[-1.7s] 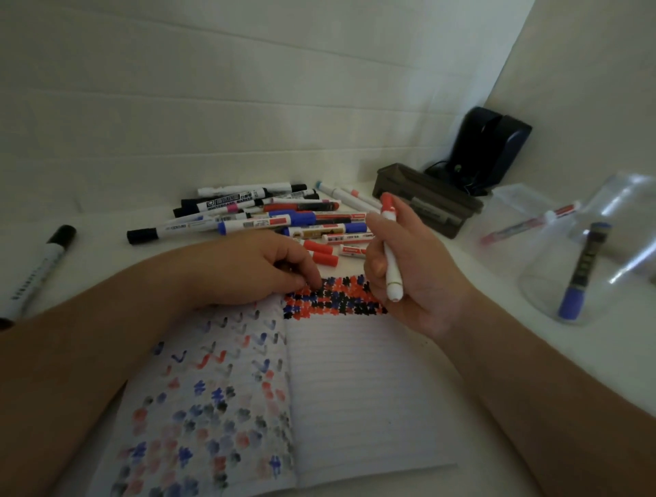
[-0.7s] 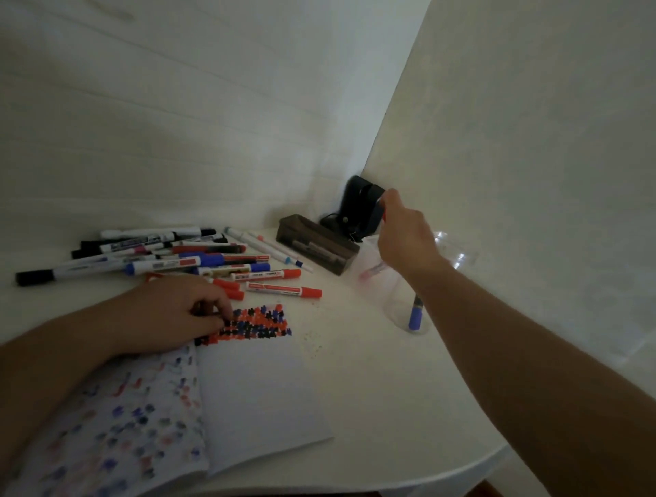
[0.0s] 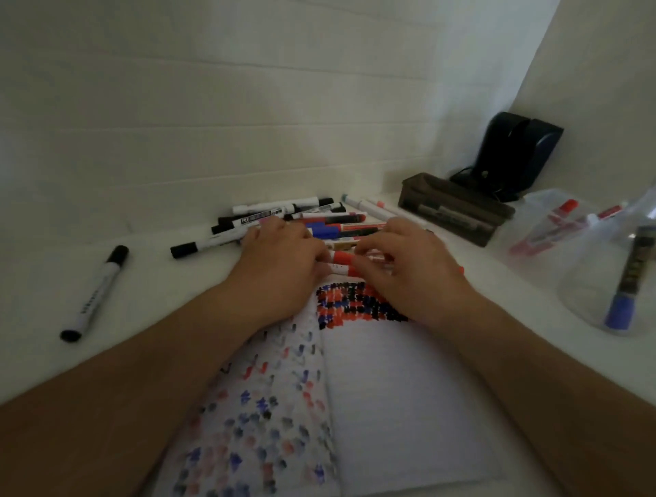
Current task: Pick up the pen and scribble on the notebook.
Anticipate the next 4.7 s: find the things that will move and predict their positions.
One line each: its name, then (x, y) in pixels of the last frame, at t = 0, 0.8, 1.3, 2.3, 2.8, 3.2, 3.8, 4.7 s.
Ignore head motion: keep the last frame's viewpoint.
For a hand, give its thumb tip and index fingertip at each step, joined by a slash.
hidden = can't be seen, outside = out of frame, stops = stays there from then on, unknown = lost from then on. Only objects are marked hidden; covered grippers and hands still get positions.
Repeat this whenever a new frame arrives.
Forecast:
slim white marker with red cap and red end: (336, 268) (387, 263) (392, 270) (442, 245) (409, 279) (403, 283) stops
left hand: (337, 259)/(333, 253) (366, 273)/(356, 265) (373, 262)/(382, 269) (335, 295)/(347, 264) (328, 300)/(352, 312) (335, 301)/(355, 310) (334, 300)/(354, 311) (331, 300)/(348, 312)
right hand: (353, 255)/(351, 249) (373, 239)/(376, 250) (383, 235)/(376, 249) (409, 238)/(412, 248) (357, 302)/(366, 301) (356, 303)/(371, 307) stops

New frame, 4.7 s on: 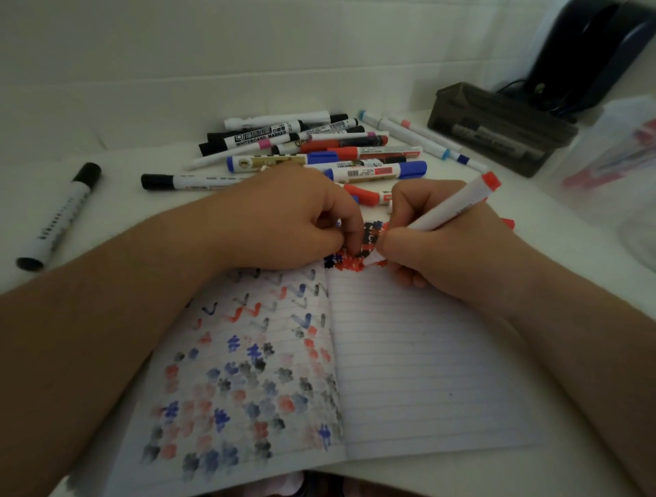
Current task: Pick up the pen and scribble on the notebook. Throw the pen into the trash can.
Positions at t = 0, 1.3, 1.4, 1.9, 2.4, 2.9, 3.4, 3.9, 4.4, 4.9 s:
slim white marker with red cap and red end: (433, 218) (389, 167) (389, 175) (398, 191) (399, 201) outside outside outside outside outside
blue marker with gold label: (347, 199) (347, 199) (347, 199) (347, 199) (347, 199) (347, 199) (347, 199) (329, 197) (311, 195) (404, 136)
left hand: (342, 234)/(362, 250) (347, 154)/(352, 144) (348, 142)/(356, 168) (364, 150)/(359, 197) (400, 204)/(375, 222) outside outside (517, 237)/(550, 183) (338, 204)/(352, 181) (400, 134)/(371, 121)
right hand: (373, 242)/(391, 245) (409, 174)/(406, 159) (399, 180)/(401, 170) (393, 185)/(402, 183) (396, 207)/(412, 210) outside outside outside outside (434, 111)/(400, 146)

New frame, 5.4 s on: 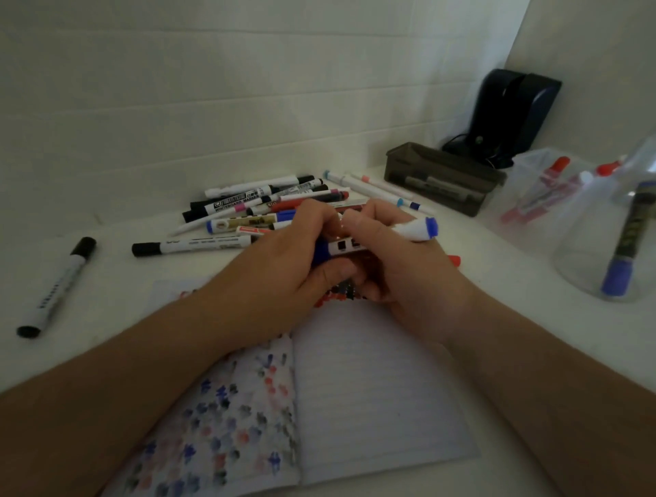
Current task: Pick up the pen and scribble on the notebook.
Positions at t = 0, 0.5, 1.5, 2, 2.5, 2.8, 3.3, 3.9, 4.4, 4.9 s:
blue marker with gold label: (374, 238) (386, 231) (390, 258) (392, 255) (390, 256) (407, 237) (374, 231) (341, 235) (343, 239) outside
left hand: (356, 260)/(345, 237) (354, 260)/(345, 228) (337, 343)/(335, 283) (340, 342)/(335, 282) (339, 339)/(335, 282) (323, 277)/(337, 249) (310, 264)/(312, 245) (311, 232)/(314, 234) (332, 241)/(338, 235) (321, 270)/(328, 261)
right hand: (342, 216)/(355, 238) (355, 227)/(350, 213) (332, 286)/(350, 284) (332, 283)/(353, 281) (331, 280)/(351, 279) (342, 258)/(363, 257) (392, 224)/(346, 231) (357, 227)/(361, 236) (370, 229)/(369, 230) outside

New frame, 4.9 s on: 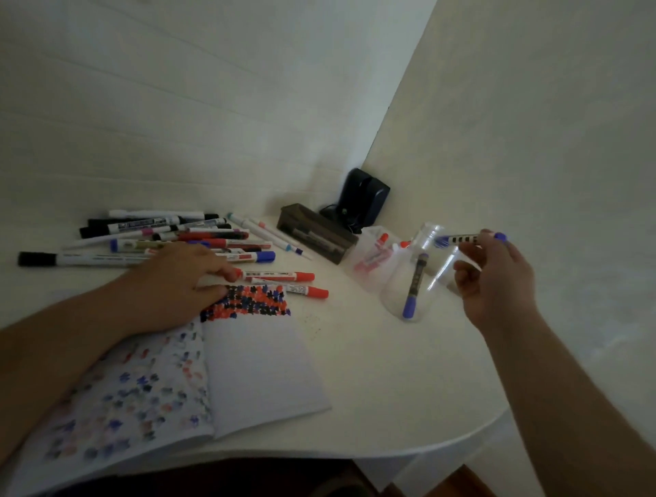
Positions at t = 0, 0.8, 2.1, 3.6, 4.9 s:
blue marker with gold label: (469, 240) (384, 280) stops
red whiteboard marker: (299, 291) (304, 260) (278, 269) (284, 284) (281, 264)
left hand: (231, 290)/(240, 282) (230, 280)/(239, 280) (260, 286)/(256, 271) (248, 337)/(245, 298) (233, 286)/(236, 277)
right hand: (480, 237)/(478, 230) (301, 270)/(307, 277) (251, 261)/(268, 268) (245, 301)/(260, 302) (300, 261)/(270, 264)

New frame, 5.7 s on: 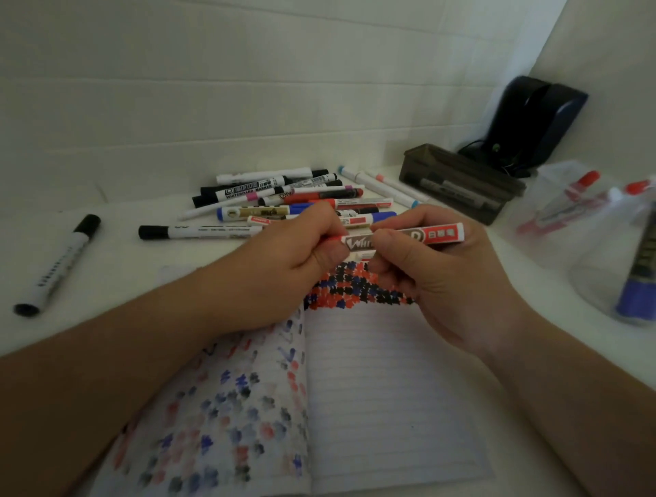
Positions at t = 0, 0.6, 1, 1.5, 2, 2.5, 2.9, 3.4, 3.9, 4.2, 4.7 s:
red whiteboard marker: (395, 238) (563, 155) (628, 187) (585, 205) stops
red whiteboard marker: (364, 255) (364, 255) (364, 255) (394, 261) (426, 232) (420, 250) (452, 239) (417, 265) (419, 266) stops
left hand: (343, 245)/(340, 255) (360, 286)/(384, 253) (343, 287)/(362, 272) (340, 275)/(357, 269) (365, 245)/(375, 222) (378, 260)/(363, 272) (369, 342)/(358, 283) stops
right hand: (382, 237)/(375, 235) (566, 166)/(558, 150) outside (404, 263)/(406, 252) (381, 236)/(399, 237) (354, 247)/(382, 259) (416, 244)/(413, 242) (365, 278)/(387, 285) (367, 282)/(388, 288) (369, 279)/(391, 285) (372, 278)/(392, 283)

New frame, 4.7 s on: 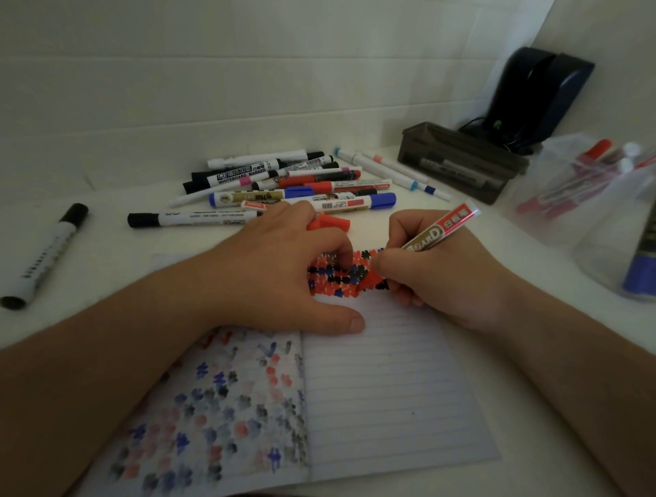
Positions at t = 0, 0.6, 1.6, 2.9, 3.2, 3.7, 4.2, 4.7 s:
red whiteboard marker: (425, 242) (437, 208) (396, 212) (570, 157) stops
red-capped marker with printed white barrel: (297, 214) (297, 214) hidden (406, 205) (407, 219) (403, 234) (461, 226) (431, 244)
left hand: (366, 323)/(355, 262) (329, 239)/(338, 226) (358, 220)/(355, 224) (360, 249)/(371, 233) (384, 232)/(378, 229) (385, 242)/(387, 252) (377, 322)/(365, 254) (375, 322)/(361, 259)
right hand: (371, 260)/(392, 264) (427, 206)/(414, 206) (385, 211)/(383, 216) (405, 169)/(396, 210) (361, 212)/(390, 218) (369, 228)/(397, 230) (406, 251)/(420, 246) (374, 263)/(396, 266)

